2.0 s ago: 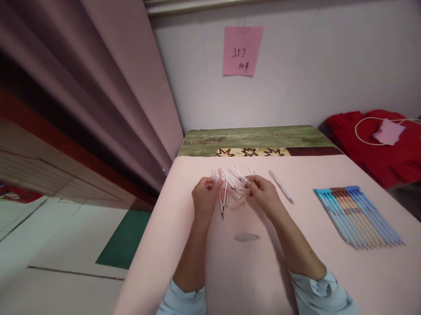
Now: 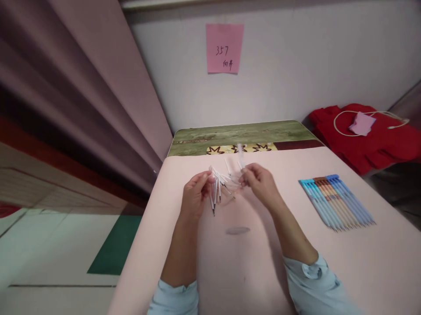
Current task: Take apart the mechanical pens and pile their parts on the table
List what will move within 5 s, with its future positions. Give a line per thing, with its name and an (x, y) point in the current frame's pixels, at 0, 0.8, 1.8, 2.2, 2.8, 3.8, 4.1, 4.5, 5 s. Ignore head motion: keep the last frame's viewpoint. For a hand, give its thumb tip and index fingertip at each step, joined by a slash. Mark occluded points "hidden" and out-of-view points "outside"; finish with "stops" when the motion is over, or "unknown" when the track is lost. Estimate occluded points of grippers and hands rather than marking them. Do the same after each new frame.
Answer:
pale lilac mechanical pen: (241, 163) (210, 180) (211, 182) (209, 180) (209, 180) (204, 178) (192, 179) (204, 180) (202, 181)
left hand: (210, 176)/(211, 174) (211, 177)/(212, 178) (209, 176)/(209, 175) (208, 175)/(207, 174) (207, 175)/(207, 174) (203, 174)/(202, 173) (189, 175)/(188, 175) (203, 175)/(202, 175) (200, 174)/(199, 174)
right hand: (245, 172)/(243, 177) (217, 186)/(218, 197) (212, 192)/(216, 199) (213, 192)/(220, 189) (215, 187)/(221, 192) (216, 187)/(222, 190) (230, 184)/(233, 188) (235, 179)/(236, 179) (223, 190)/(227, 197)

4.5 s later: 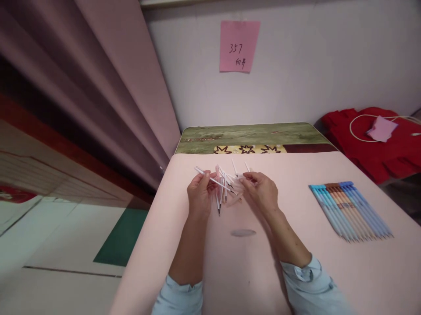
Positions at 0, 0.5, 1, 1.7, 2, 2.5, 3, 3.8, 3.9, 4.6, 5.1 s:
pale lilac mechanical pen: (210, 178) (208, 178) (202, 170) (199, 187) stops
translucent grey pen barrel: (243, 232) (243, 232) (243, 232) (241, 227) (240, 225) (239, 221) (233, 213) (233, 195) (234, 195) (235, 191) (235, 191)
left hand: (210, 172)/(209, 173) (208, 171)/(207, 172) (210, 175)/(206, 175) (201, 174)/(202, 175) (198, 191)/(199, 190) (177, 297)/(179, 281) (184, 300)/(184, 282) (185, 295)/(185, 278) (185, 296)/(186, 279) (185, 296)/(182, 277) (190, 296)/(184, 270)
right hand: (243, 179)/(243, 178) (231, 189)/(233, 196) (242, 182)/(243, 188) (240, 225)/(244, 222) (250, 233)/(249, 231) (255, 240)/(251, 229) (233, 235)/(232, 218) (240, 210)/(237, 205) (240, 212)/(237, 208) (258, 229)/(251, 220) (367, 224)/(365, 229)

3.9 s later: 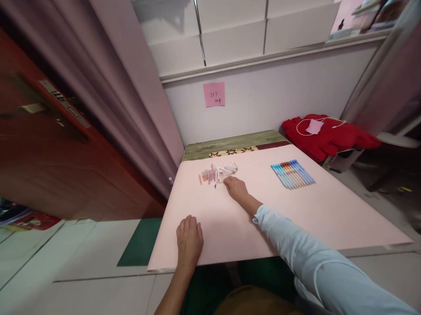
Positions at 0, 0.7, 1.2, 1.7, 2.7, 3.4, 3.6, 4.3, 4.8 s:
bunch of blue and orange pens: (293, 174) (293, 174) (293, 174) (293, 174) (273, 170) (248, 196) (244, 200) (251, 196) (251, 199)
left hand: (198, 224)/(197, 219) (198, 224)/(195, 218) (200, 222)/(196, 216) (200, 223)/(197, 217) (198, 224)/(195, 218) (228, 218)/(222, 205) (244, 207)/(238, 191) (238, 191)/(240, 185) (237, 187)/(239, 185)
right hand: (226, 183)/(225, 184) (235, 187)/(232, 185) (292, 174)/(294, 178) (292, 168)/(310, 162) (271, 180)/(284, 170) (256, 207)/(255, 195) (247, 212)/(246, 200) (253, 204)/(258, 198) (254, 207)/(259, 202)

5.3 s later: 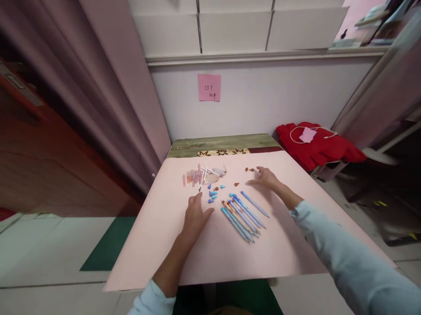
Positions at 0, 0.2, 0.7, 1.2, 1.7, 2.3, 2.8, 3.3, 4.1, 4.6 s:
bunch of blue and orange pens: (242, 218) (242, 218) (242, 218) (242, 218) (242, 219) (241, 222) (235, 242) stops
small brown pen caps: (249, 170) (250, 170) (227, 186) stops
left hand: (211, 208)/(203, 194) (211, 208)/(205, 193) (214, 198)/(212, 188) (227, 200)/(233, 196) (235, 196)/(238, 199) (217, 212)/(218, 212) (213, 221)/(212, 218) (221, 233)/(217, 225) (201, 215)/(206, 212) (199, 214)/(199, 215)
right hand: (249, 183)/(257, 170) (243, 180)/(248, 172) (229, 191)/(229, 184) (251, 205)/(252, 204) (252, 208)/(255, 212) (248, 213)/(252, 217) (236, 232)/(239, 231) (235, 231)/(237, 228) (212, 228)/(211, 239) (203, 230)/(205, 239)

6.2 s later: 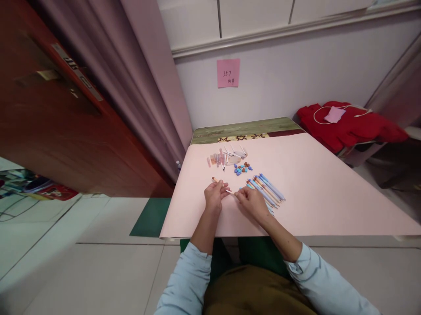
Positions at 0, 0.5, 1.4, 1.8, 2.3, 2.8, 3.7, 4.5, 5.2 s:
orange mechanical pen: (220, 185) (212, 180) (211, 177) (203, 179) (202, 180) (202, 179) (216, 179) (213, 176) (213, 176)
light blue mechanical pen: hidden hidden hidden hidden hidden hidden hidden (243, 180) (220, 184)
translucent orange pen barrel: hidden (234, 187) (229, 196) stops
left hand: (223, 180)/(222, 183) (218, 185)/(217, 185) (215, 181)/(215, 180) (208, 181)/(209, 180) (207, 181)/(208, 183) (209, 181)/(210, 183) (215, 184)/(216, 183) (214, 177)/(215, 172) (215, 176)/(216, 174)
right hand: (237, 192)/(239, 198) (236, 189)/(236, 187) (237, 198)/(238, 197) (230, 199)/(231, 198) (222, 189)/(221, 185) (221, 187)/(220, 187) (254, 202)/(259, 200) (253, 187)/(254, 189) (223, 187)/(224, 192)

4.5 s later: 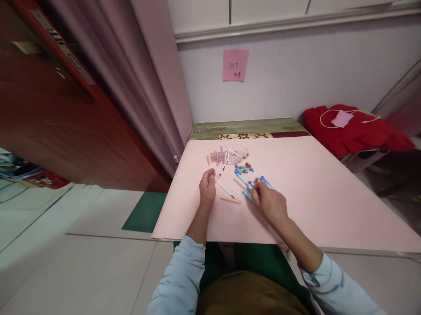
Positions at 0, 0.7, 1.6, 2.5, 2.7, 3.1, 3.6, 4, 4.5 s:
light blue mechanical pen: (244, 183) (220, 185) (216, 181) (216, 181) (208, 176) (209, 176) (218, 188) stops
translucent blue pen barrel: hidden hidden hidden hidden (214, 204) (214, 204) (214, 204) (214, 204) (224, 189)
left hand: (213, 177)/(214, 171) (214, 176)/(216, 174) (212, 176)/(215, 173) (215, 177)/(217, 176) (215, 177)/(217, 175) (215, 176)/(215, 173) (209, 174)/(209, 170) (209, 173)/(210, 170) (218, 180)/(220, 178)
right hand: (255, 191)/(255, 192) (222, 189)/(223, 194) (222, 182)/(222, 192) (219, 187)/(224, 188) (221, 182)/(223, 190) (227, 189)/(226, 188) (223, 192)/(222, 193) (222, 195)/(221, 196) (232, 184)/(230, 184)

